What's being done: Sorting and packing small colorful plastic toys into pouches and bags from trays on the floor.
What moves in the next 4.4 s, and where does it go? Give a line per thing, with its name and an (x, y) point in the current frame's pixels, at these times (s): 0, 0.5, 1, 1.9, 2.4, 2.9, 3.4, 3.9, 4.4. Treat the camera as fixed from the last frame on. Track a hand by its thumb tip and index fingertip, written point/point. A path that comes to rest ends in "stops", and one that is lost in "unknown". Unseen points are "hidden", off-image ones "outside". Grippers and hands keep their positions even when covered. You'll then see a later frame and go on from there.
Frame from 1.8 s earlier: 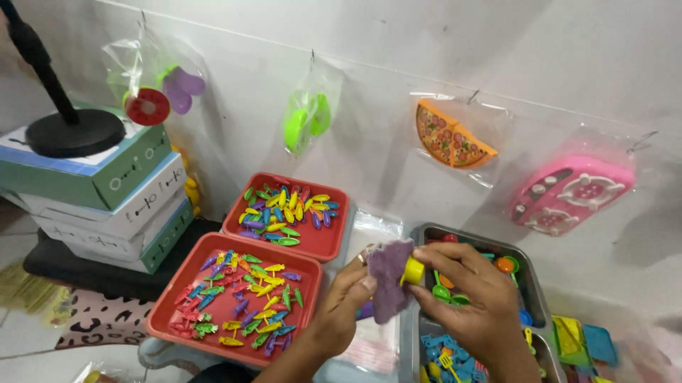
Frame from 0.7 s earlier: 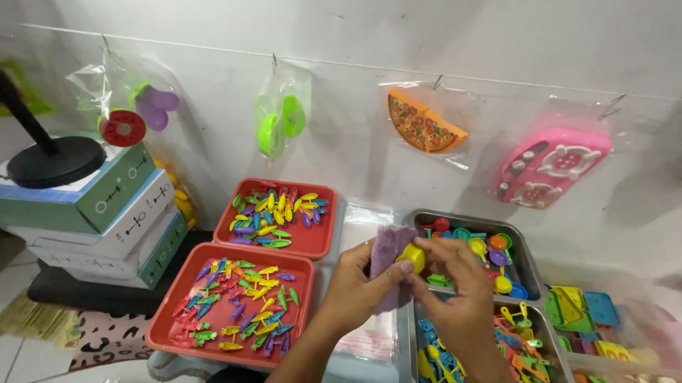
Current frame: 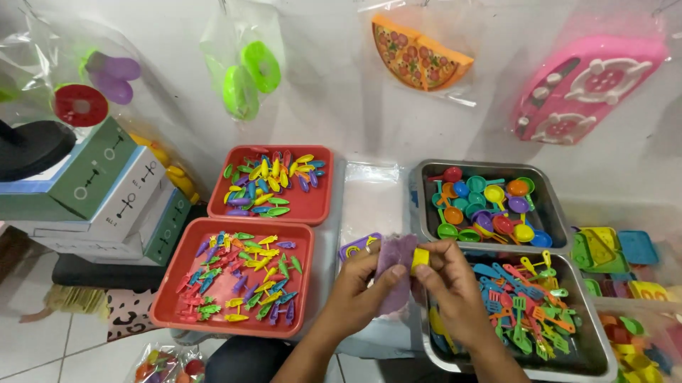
purple cloth: (394, 266) (393, 263) (406, 260) (400, 266) (398, 272) (412, 263) (394, 240) (394, 256) (407, 268)
yellow toy pot: (420, 259) (418, 270) (428, 256) (428, 266) (414, 271) (437, 259) (423, 264) (425, 254) (412, 269)
left hand: (399, 272)/(405, 272) (399, 270)/(396, 280) (410, 281)/(408, 270) (393, 271)/(410, 275) (376, 259)/(405, 258) (412, 284)/(416, 265) (387, 262)/(397, 280) (365, 258)/(400, 247) (395, 269)/(409, 257)
right hand: (420, 272)/(419, 251) (415, 289)/(422, 258) (429, 267)/(423, 247) (426, 283)/(431, 249) (410, 290)/(421, 258) (443, 264)/(433, 255) (432, 281)/(432, 248) (421, 282)/(431, 242) (409, 292)/(411, 255)

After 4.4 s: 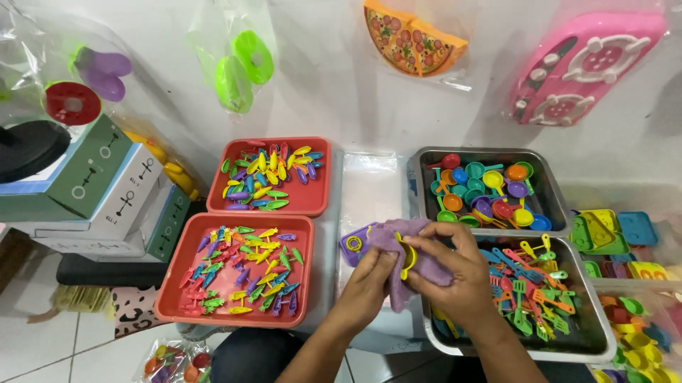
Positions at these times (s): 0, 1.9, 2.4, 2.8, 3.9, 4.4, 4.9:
purple cloth: (403, 255) (353, 215) (367, 214) (381, 236) (376, 240) (378, 238) (375, 234)
yellow toy pot: (408, 256) (356, 220) (375, 229) hidden hidden (388, 236) (387, 241)
left hand: (391, 257)/(405, 245) (350, 220)/(348, 204) (366, 237)/(360, 224) (376, 253)/(371, 245) (381, 251)/(373, 238) (376, 255)/(369, 230) (374, 257)/(368, 234)
right hand: (406, 279)/(407, 242) (471, 261)/(467, 238) (386, 247)/(392, 229) (398, 254)/(392, 239) (390, 253)/(379, 228) (390, 254)/(390, 233) (387, 259)/(390, 240)

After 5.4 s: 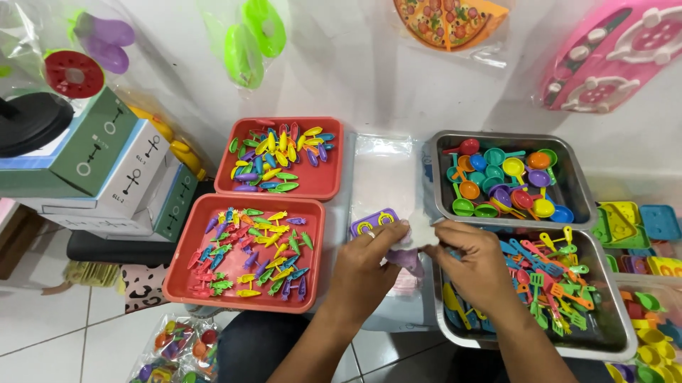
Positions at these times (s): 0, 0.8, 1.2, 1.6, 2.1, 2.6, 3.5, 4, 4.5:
purple cloth: (411, 245) (317, 196) (333, 196) (337, 194) (347, 197) (353, 200) (363, 201) (380, 217) (389, 227)
yellow toy pot: (408, 242) (404, 255) (384, 227) (384, 227) (384, 227) (384, 227) hidden hidden hidden
yellow toy utensil set: (454, 303) (454, 303) (454, 303) (454, 303) (454, 303) (471, 276) (397, 199) (417, 200) (421, 197)
left hand: (397, 258)/(404, 225) (280, 201)/(294, 182) (318, 192)/(322, 198) (324, 196)/(326, 197) (338, 197)/(338, 198) (345, 199)/(350, 196) (386, 217)/(386, 204) (395, 225)/(400, 219) (353, 216)/(361, 198)
right hand: (428, 250)/(427, 238) (409, 243)/(409, 238) (407, 239)/(410, 208) (510, 244)/(507, 233) (484, 263)/(489, 254) (494, 270)/(497, 263) (402, 236)/(423, 226) (420, 230)/(417, 226) (425, 227)/(424, 226)

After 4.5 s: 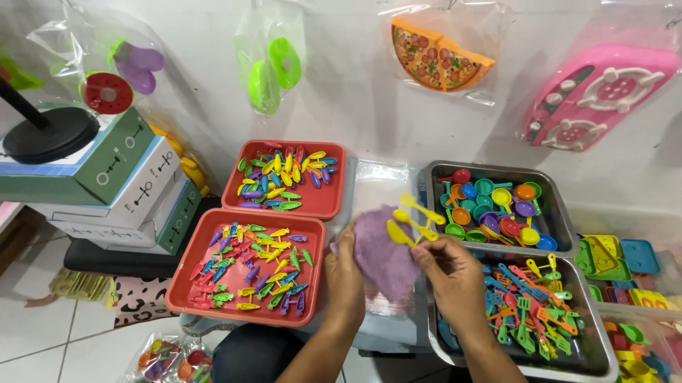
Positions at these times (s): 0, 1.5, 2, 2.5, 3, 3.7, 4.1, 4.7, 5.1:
purple cloth: (384, 251) (395, 255) (399, 258) (386, 245) (394, 270) (389, 257) (392, 260) stops
yellow toy utensil set: (413, 223) (408, 232) (403, 232) (397, 234) (386, 241) (388, 238) (384, 238) (392, 236) (386, 242)
left hand: (351, 239)/(359, 223) (387, 248)/(391, 241) (390, 249)/(395, 240) (378, 240)/(386, 236) (399, 262)/(395, 248) (387, 250)/(387, 242) (389, 249)/(389, 238) (397, 255)/(394, 240) (399, 253)/(395, 243)
right hand: (417, 252)/(416, 251) (411, 274)/(408, 263) (414, 273)/(412, 269) (417, 261)/(413, 250) (414, 270)/(407, 259) (413, 268)/(407, 257) (414, 269)/(408, 256) (411, 265)/(410, 256) (410, 269)/(407, 263)

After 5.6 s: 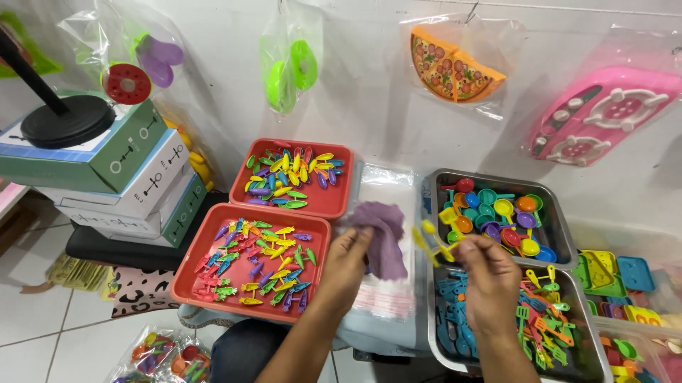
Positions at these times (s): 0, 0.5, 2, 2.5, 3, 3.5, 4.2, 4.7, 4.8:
purple cloth: (382, 238) (391, 272) (411, 292) (414, 291) (416, 290) (416, 293) (412, 286) (385, 255) (385, 275)
yellow toy utensil set: (436, 240) (432, 277) (430, 300) (432, 297) (433, 262) (435, 266) (449, 258) (446, 273) (449, 275)
left hand: (371, 235)/(383, 231) (379, 248)/(399, 254) (418, 277)/(409, 286) (415, 276)/(408, 285) (417, 281)/(414, 284) (422, 281)/(423, 279) (410, 259)/(418, 262) (351, 230)/(376, 221) (350, 236)/(380, 235)
right hand: (464, 250)/(458, 243) (443, 265)/(438, 255) (431, 272)/(421, 260) (429, 273)/(420, 261) (440, 260)/(436, 251) (443, 262)/(440, 248) (445, 263)/(442, 247) (453, 271)/(453, 255) (455, 274)/(453, 257)

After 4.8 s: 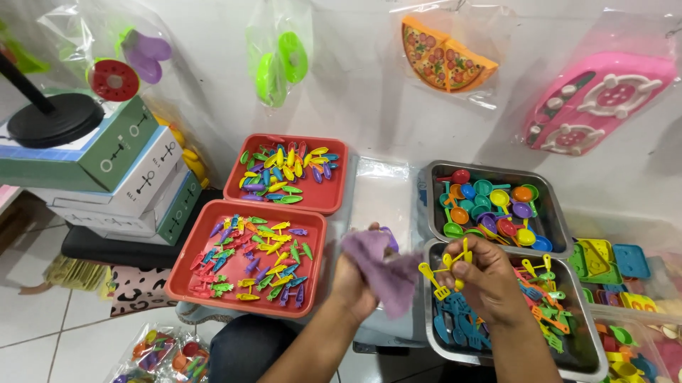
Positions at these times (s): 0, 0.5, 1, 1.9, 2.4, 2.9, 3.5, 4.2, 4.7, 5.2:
purple cloth: (383, 269) (378, 271) (419, 281) (402, 287) (389, 299) (386, 254) (392, 265) (400, 279) (404, 273) (363, 243)
yellow toy utensil set: (445, 268) (422, 283) (443, 247) (428, 260) (419, 264) (432, 260) (425, 263) (428, 273) (428, 282) (442, 251)
left hand: (346, 232)/(376, 229) (351, 229)/(392, 241) (415, 263)/(425, 253) (408, 266)/(405, 271) (395, 265)/(394, 273) (359, 221)/(382, 223) (384, 239)/(399, 247) (407, 271)/(415, 259) (415, 269)/(412, 267) (356, 222)/(363, 226)
right hand: (452, 267)/(449, 250) (423, 282)/(420, 268) (436, 258)/(443, 233) (429, 265)/(426, 234) (424, 268)/(420, 240) (445, 256)/(442, 237) (432, 261)/(431, 235) (427, 259)/(423, 242) (429, 258)/(421, 251) (460, 235)/(453, 230)

